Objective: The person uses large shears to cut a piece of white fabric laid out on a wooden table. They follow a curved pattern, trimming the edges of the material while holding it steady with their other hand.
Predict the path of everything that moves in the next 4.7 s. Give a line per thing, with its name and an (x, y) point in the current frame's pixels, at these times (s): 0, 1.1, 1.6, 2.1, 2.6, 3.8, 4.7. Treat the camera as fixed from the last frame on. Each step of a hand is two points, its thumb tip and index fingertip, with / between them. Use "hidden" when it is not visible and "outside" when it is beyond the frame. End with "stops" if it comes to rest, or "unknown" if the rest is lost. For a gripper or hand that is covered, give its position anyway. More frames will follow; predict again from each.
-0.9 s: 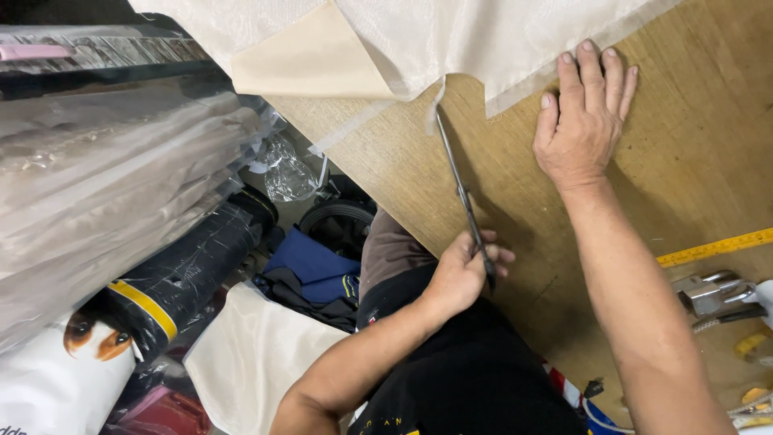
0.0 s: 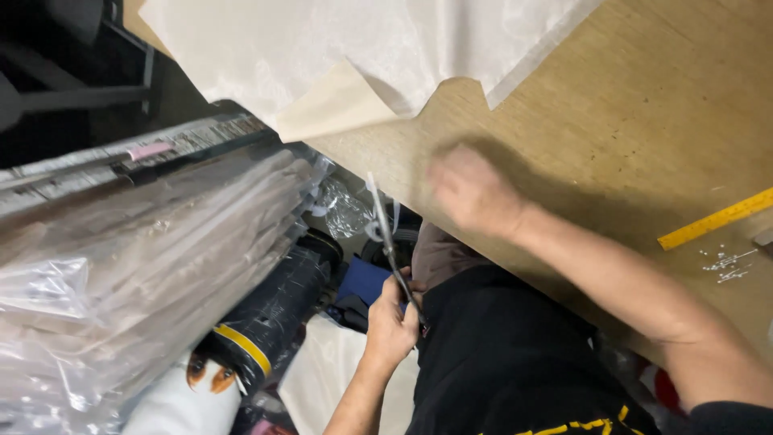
large metal shears: (390, 251) (403, 163) (426, 156) (426, 156) (440, 141) (493, 85) (540, 40)
left hand: (414, 297)/(410, 269) (370, 211)/(359, 200) (400, 201)/(399, 201) (400, 202)/(402, 204) (416, 188)/(415, 192) (469, 138)/(457, 146) (508, 98)/(497, 110)
right hand: (432, 184)/(418, 178) (475, 135)/(489, 113) (481, 119)/(480, 118) (488, 110)/(480, 116) (484, 107)/(482, 115) (475, 124)/(479, 117) (472, 141)/(478, 133)

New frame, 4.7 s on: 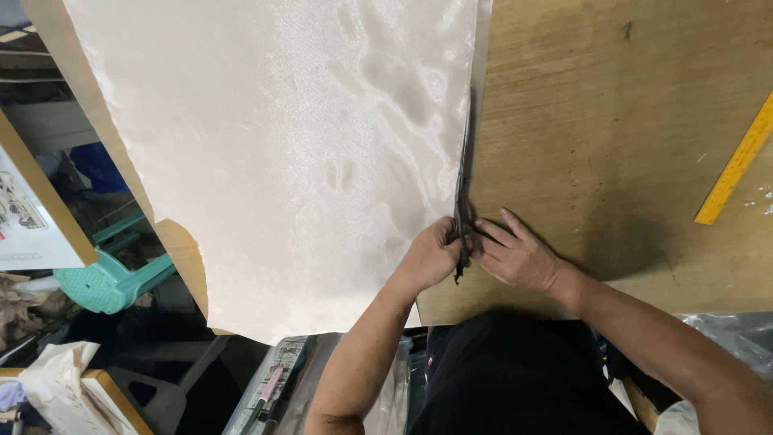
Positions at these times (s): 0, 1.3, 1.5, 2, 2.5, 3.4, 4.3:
large metal shears: (463, 184) (471, 121) (474, 99) (481, 67) (484, 40) outside outside
left hand: (473, 240)/(473, 244) (483, 185)/(486, 191) (489, 166)/(491, 170) (488, 139)/(492, 144) (498, 115)/(503, 123) (497, 74)/(504, 81) (492, 47)/(511, 46)

